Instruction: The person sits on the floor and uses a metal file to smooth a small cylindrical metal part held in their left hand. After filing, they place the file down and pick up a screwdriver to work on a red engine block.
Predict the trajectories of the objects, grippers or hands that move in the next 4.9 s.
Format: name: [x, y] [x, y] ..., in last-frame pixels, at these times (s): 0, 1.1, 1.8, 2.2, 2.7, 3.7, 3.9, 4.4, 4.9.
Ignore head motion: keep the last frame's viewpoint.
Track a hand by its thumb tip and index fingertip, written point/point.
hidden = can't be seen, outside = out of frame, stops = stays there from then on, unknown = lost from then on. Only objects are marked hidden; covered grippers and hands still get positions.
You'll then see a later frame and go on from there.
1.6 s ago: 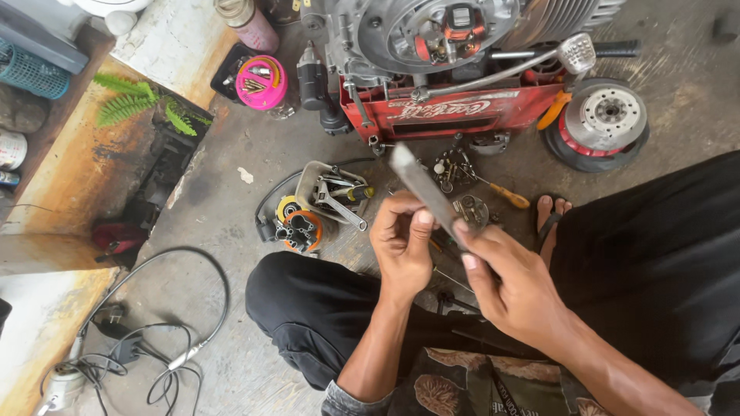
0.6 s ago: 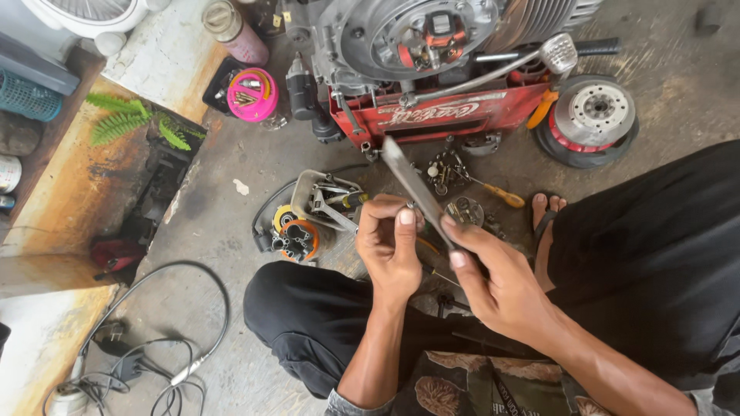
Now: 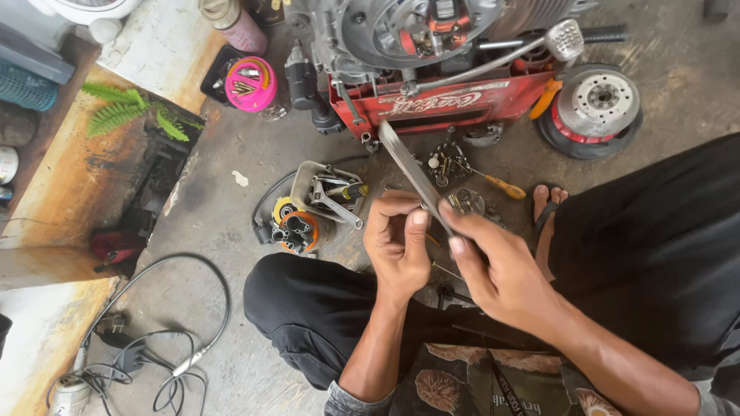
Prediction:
flat metal file: [417, 178] [418, 168] [419, 175] [421, 168] [435, 180] [419, 167] [438, 190] [426, 176] [431, 163]
small cylindrical metal part: [424, 207] [432, 205] [430, 206] [435, 206] [430, 204] [438, 207] [440, 209] [445, 213] [443, 206]
left hand: [418, 208]/[418, 209] [427, 209]/[427, 208] [425, 203]/[425, 204] [430, 204]/[432, 205] [424, 205]/[426, 206] [432, 204]/[434, 207] [427, 205]/[427, 205] [440, 208]/[442, 211] [436, 202]/[440, 206]
right hand: [459, 242]/[441, 210] [459, 235]/[443, 199] [459, 237]/[443, 211] [463, 232]/[445, 203] [473, 244]/[457, 213] [467, 227]/[444, 200] [479, 251]/[465, 217] [474, 236]/[448, 208] [477, 225]/[455, 196]

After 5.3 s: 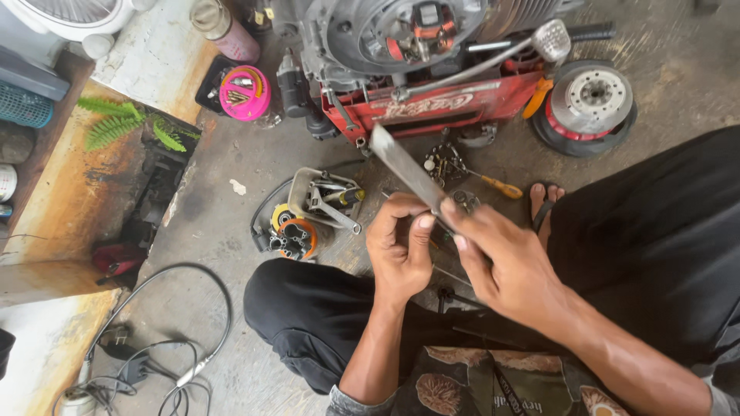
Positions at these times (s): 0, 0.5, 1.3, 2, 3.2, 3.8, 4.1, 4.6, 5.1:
left hand: [423, 210]/[430, 212] [425, 207]/[428, 212] [417, 205]/[422, 207] stops
right hand: [465, 238]/[442, 210] [463, 243]/[446, 218] [462, 249]/[442, 219] [451, 230]/[434, 204] [453, 246]/[431, 218] [448, 239]/[429, 214] stops

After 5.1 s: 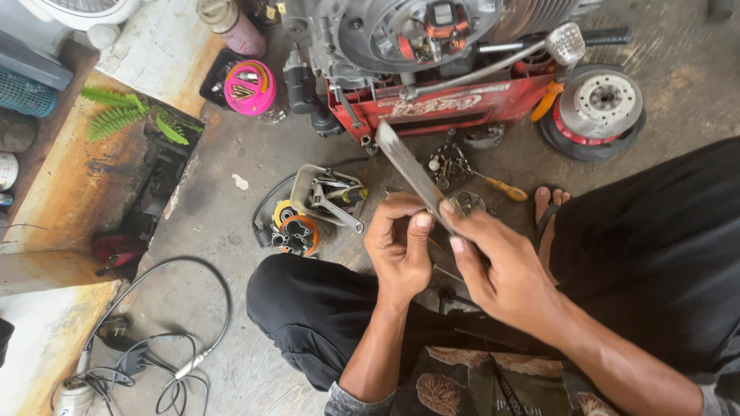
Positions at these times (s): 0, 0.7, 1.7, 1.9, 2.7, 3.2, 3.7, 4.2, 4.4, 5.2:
right hand: [458, 240]/[439, 215] [460, 246]/[441, 226] [460, 235]/[437, 210] [457, 245]/[439, 222] [463, 246]/[439, 221] [461, 245]/[437, 220] [463, 247]/[439, 220] [466, 244]/[443, 214] [465, 251]/[446, 218] [464, 240]/[449, 201]

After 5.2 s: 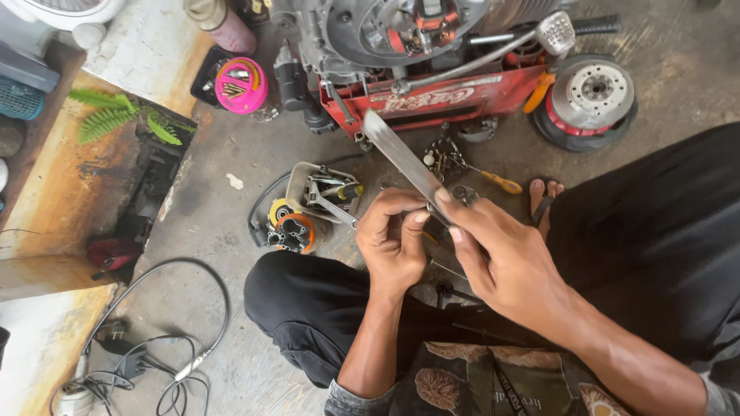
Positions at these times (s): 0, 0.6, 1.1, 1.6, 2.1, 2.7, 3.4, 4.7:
flat metal file: [408, 165] [412, 162] [412, 183] [422, 181] [414, 156] [411, 162] [422, 174] [419, 189]
right hand: [457, 234]/[441, 195] [458, 233]/[445, 196] [453, 250]/[438, 216] [463, 250]/[445, 223] [454, 221]/[437, 197] [455, 232]/[437, 206] [465, 243]/[446, 215] [461, 248]/[442, 220]

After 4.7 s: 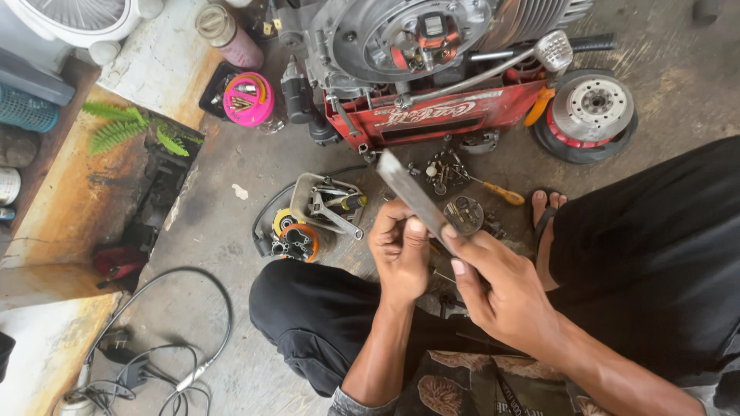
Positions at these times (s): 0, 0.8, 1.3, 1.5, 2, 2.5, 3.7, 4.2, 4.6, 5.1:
flat metal file: [419, 202] [420, 186] [413, 193] [417, 209] [425, 185] [417, 198] [429, 206] [406, 200] [411, 196] [432, 195]
small cylindrical metal part: hidden [432, 232] [428, 227] [429, 227] [433, 226] hidden hidden hidden [422, 225] [423, 219]
right hand: [460, 259]/[440, 232] [467, 251]/[448, 224] [462, 254]/[440, 227] [461, 266]/[446, 232] [465, 249]/[449, 217] [462, 255]/[443, 234] [474, 269]/[459, 236] [460, 265]/[440, 227] [460, 262]/[443, 224] [473, 262]/[461, 226]

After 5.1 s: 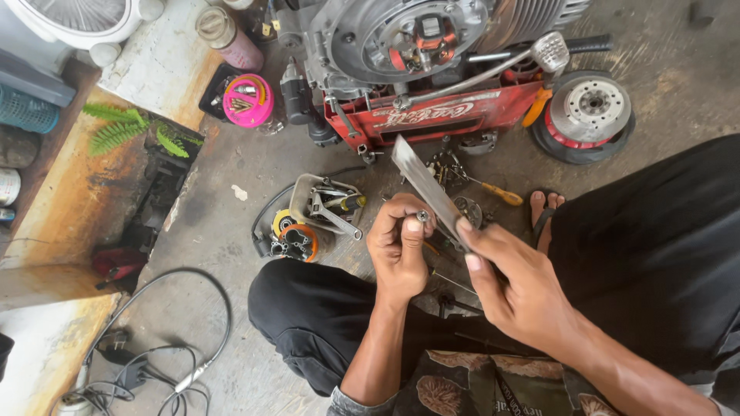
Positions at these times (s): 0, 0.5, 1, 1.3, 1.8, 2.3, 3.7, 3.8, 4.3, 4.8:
flat metal file: [431, 193] [412, 181] [420, 201] [427, 201] [419, 182] [434, 197] [423, 171] [433, 175] [413, 179] [433, 188]
small cylindrical metal part: [422, 216] [429, 222] [434, 223] [437, 224] [443, 224] [426, 213] [439, 212] [437, 206] [426, 212] [427, 208]
left hand: [413, 218]/[426, 225] [422, 222]/[432, 224] [421, 222]/[428, 223] [422, 216]/[427, 220] [431, 223]/[440, 222] [413, 213]/[421, 213] [427, 212]/[436, 214] [423, 206]/[430, 208] [415, 210]/[425, 214] [411, 206]/[421, 212]
right hand: [471, 260]/[460, 223] [457, 246]/[441, 210] [464, 265]/[449, 232] [472, 267]/[457, 236] [465, 249]/[448, 212] [474, 266]/[460, 231] [458, 234]/[446, 199] [471, 243]/[457, 209] [452, 244]/[440, 211] [471, 260]/[457, 222]

